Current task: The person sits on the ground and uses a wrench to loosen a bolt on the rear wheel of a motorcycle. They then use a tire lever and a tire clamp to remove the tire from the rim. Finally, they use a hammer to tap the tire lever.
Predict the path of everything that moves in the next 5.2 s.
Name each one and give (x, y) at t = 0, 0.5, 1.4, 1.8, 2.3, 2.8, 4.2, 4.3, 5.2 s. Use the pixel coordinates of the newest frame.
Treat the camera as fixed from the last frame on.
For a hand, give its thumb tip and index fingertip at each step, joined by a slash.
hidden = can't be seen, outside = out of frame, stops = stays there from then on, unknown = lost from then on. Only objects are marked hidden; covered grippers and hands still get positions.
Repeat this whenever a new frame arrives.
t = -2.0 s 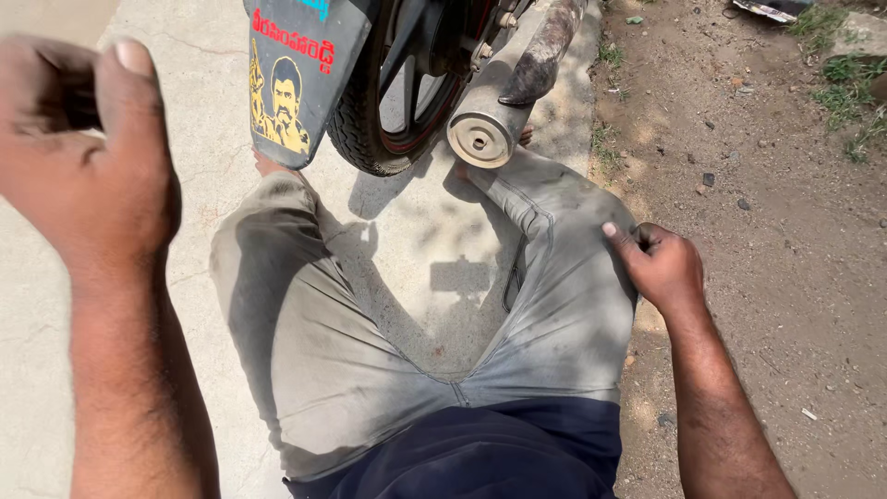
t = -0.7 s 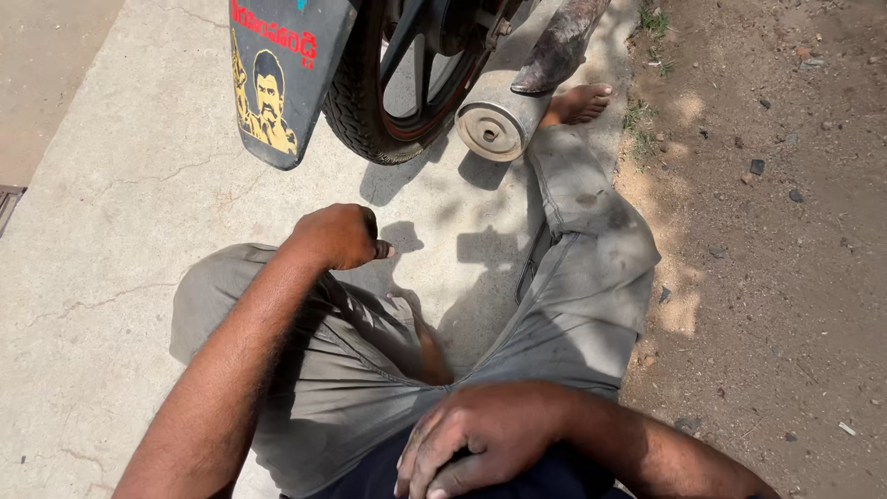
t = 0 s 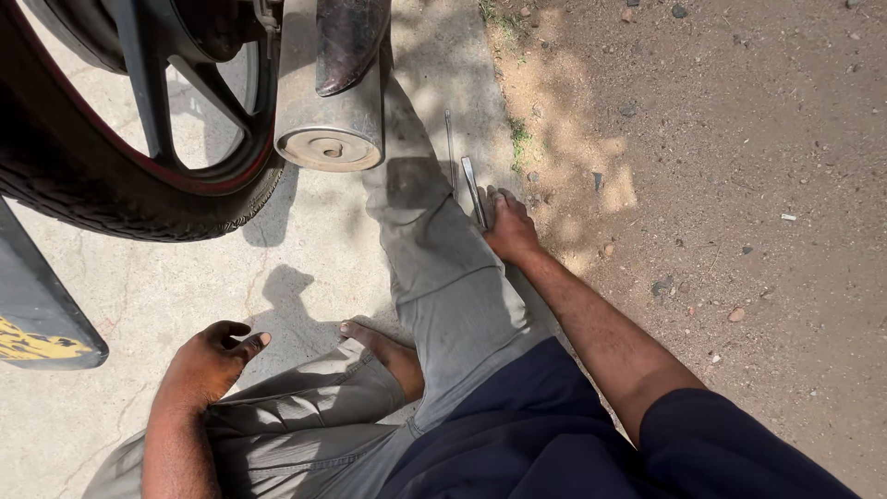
motorcycle rear wheel: (152, 90) (152, 90) (179, 110) (196, 90) (153, 96) (162, 98) (185, 99) (187, 96) (166, 120)
left hand: (270, 337)/(242, 335) (245, 298)/(200, 289) (172, 210)/(110, 188) (252, 260)/(160, 235) (180, 244)/(118, 219) (156, 226)/(102, 201) (201, 217)/(115, 214) (207, 216)/(128, 208) (192, 236)/(152, 213)
right hand: (476, 231)/(499, 192) (529, 249)/(531, 232) (384, 303)/(386, 286) (383, 294)/(384, 278) (384, 292)/(388, 274) (380, 288)/(384, 269) (516, 128)/(523, 97) (551, 88)/(561, 65) (512, 56)/(524, 48)

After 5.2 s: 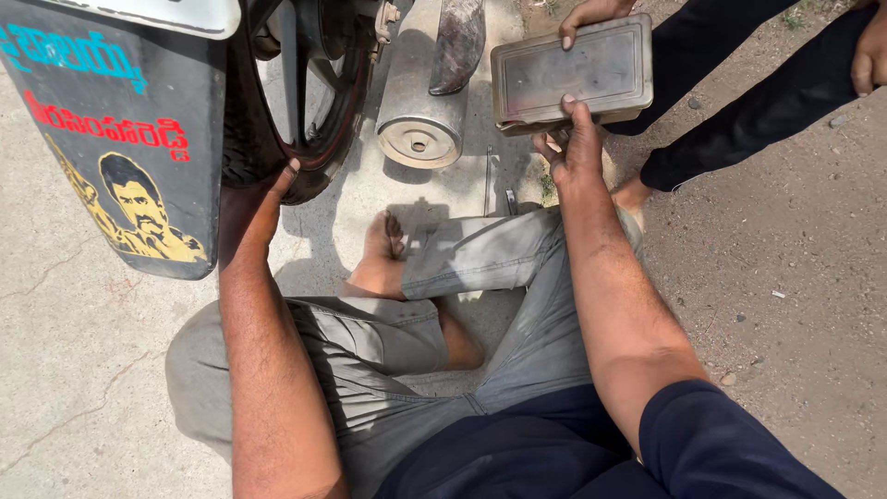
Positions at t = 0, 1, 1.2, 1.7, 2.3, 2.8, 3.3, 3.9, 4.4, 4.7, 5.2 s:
motorcycle rear wheel: (302, 83) (269, 83) (280, 78) (289, 77) (293, 89) (292, 89) (287, 87) (288, 83) (282, 70) (284, 64) (266, 64)
plastic toolbox with hinged lid: (571, 76) (513, 170) (508, 164) stops
white glue tube with red end: hidden (482, 187) (482, 187) (482, 187) (482, 187) (482, 187) (474, 188) (513, 154) stops
left hand: (302, 171)/(265, 150) (296, 182)/(207, 146) (296, 182)/(206, 142) (299, 183)/(211, 140) (288, 184)/(206, 142) (282, 182)/(204, 139) (276, 182)/(194, 140) (284, 172)/(199, 126) (297, 167)/(206, 126) (301, 163)/(211, 121) (303, 168)/(215, 133)
right hand: (569, 103)/(572, 103) (520, 181)/(503, 199) (540, 139)/(536, 133) (517, 175)/(516, 168) (522, 188)/(518, 168) (532, 166)/(530, 162) (491, 204)/(491, 193) (492, 189)/(489, 184) (473, 196)/(467, 186) (467, 203)/(468, 193) (479, 202)/(480, 202)

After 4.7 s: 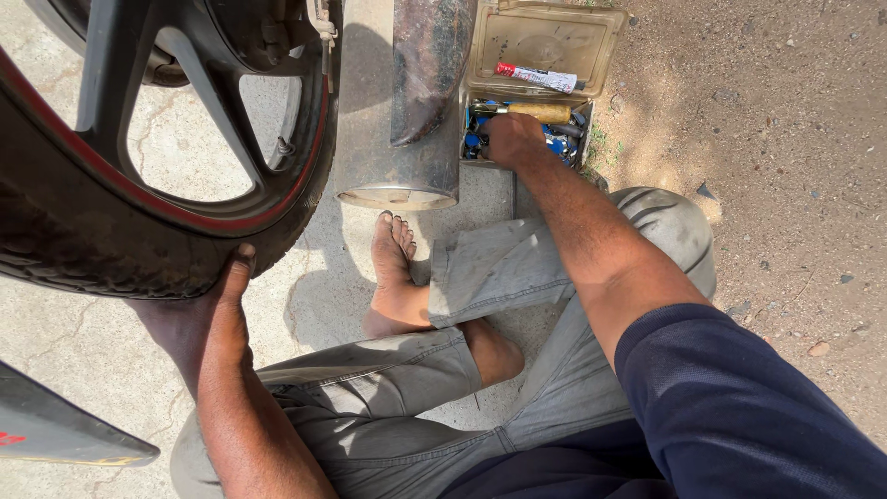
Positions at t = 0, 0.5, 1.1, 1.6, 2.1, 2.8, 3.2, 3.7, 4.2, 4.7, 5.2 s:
motorcycle rear wheel: (173, 125) (150, 136) (149, 148) (202, 169) (243, 177) (257, 181) (234, 183) (232, 197) (230, 206) stops
small metal wrench: hidden hidden hidden (373, 233) (337, 223) (281, 208) (274, 212) (266, 220) (260, 232) (266, 219) (267, 223)
left hand: (254, 255)/(128, 241) (260, 256)/(142, 249) (246, 269)/(116, 274) (215, 267)/(147, 262) (277, 293)/(211, 273) (293, 318)/(230, 299) (284, 323)/(211, 300) (279, 324)/(197, 306) (279, 321)/(187, 311) (279, 324)/(190, 313) (278, 327)/(186, 318)
right hand: (488, 153)/(487, 137) (504, 144)/(505, 141) (495, 129)/(508, 119) (361, 229)/(353, 220) (266, 153)/(262, 144) (271, 186)/(275, 193) (264, 195)/(264, 192) (262, 204)/(260, 206) (260, 210)/(257, 228) (252, 221)/(256, 195) (269, 220)/(252, 198)

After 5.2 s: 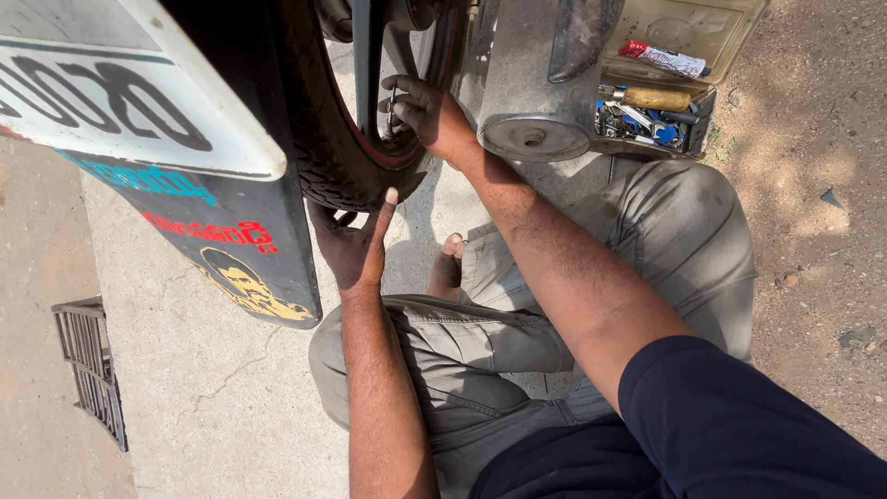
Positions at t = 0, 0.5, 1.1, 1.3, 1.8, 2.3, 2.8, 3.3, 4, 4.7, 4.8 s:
right hand: (395, 106)/(383, 84) (383, 109)/(381, 86) (375, 115)/(380, 96) (378, 116)/(378, 89) (381, 109)/(384, 88) (392, 101)/(382, 90) (391, 85)/(391, 95) (388, 80)/(391, 93) (394, 79)/(393, 86) (394, 84)/(390, 90) (400, 83)/(389, 90)

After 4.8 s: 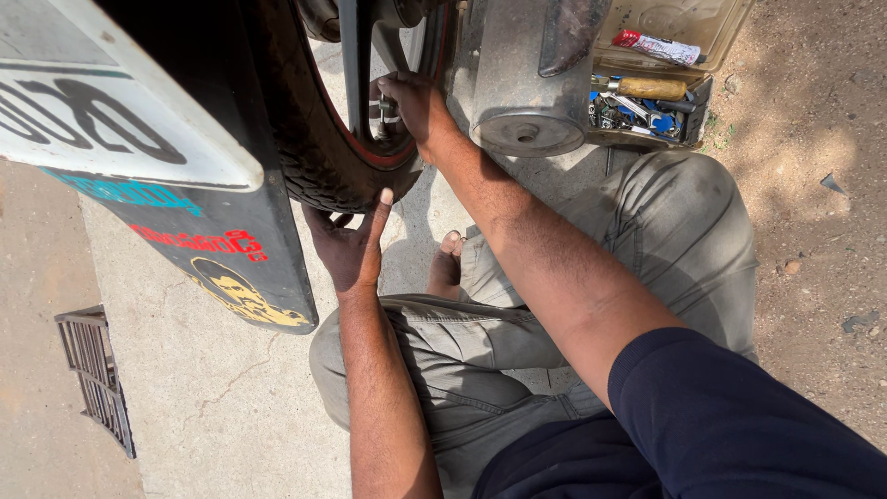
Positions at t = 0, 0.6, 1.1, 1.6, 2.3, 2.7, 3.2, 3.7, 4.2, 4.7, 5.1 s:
small metal wrench: (384, 111) (386, 125) (420, 152) (387, 137) (414, 128) (400, 123) (384, 118) stops
right hand: (384, 83)/(373, 91) (381, 83)/(380, 94) (404, 113)/(407, 119) (383, 123)/(391, 123) (428, 109)/(422, 98) (396, 105)/(399, 105) (381, 98)/(377, 89) (379, 90)/(378, 89) (374, 90)/(378, 94) (374, 88)/(370, 96) (379, 86)/(375, 78)

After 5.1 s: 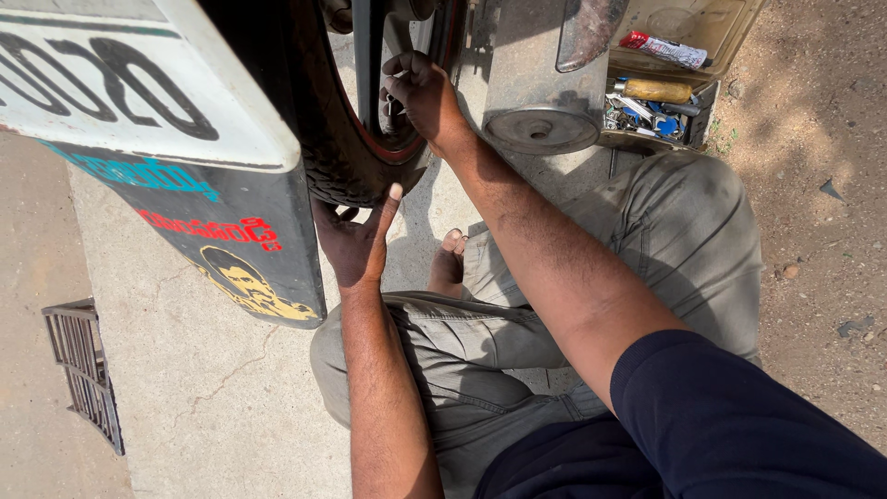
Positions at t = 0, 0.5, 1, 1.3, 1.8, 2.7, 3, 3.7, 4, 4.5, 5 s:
motorcycle rear wheel: (374, 75) (378, 76) (378, 69) (380, 72) (376, 72) (375, 72) (377, 72) (367, 72) (375, 70) (393, 72) (390, 72)
left hand: (398, 194)/(332, 168) (402, 192)/(335, 167) (401, 190)/(333, 162) (402, 189)/(335, 163) (399, 190)/(332, 166) (396, 188)/(329, 169) (398, 188)/(329, 171) (393, 182)/(329, 172) (398, 180)/(332, 171) (403, 174)/(357, 178) (395, 159)/(363, 153)
right hand: (389, 77)/(384, 69) (392, 79)/(393, 61) (397, 72)/(389, 76) (393, 72)/(387, 79) (388, 77)/(387, 77) (391, 103)/(395, 107) (390, 104)/(396, 106) (486, 115)/(494, 117) (415, 102)/(426, 111) (393, 106)/(398, 113) (386, 103)/(383, 101)

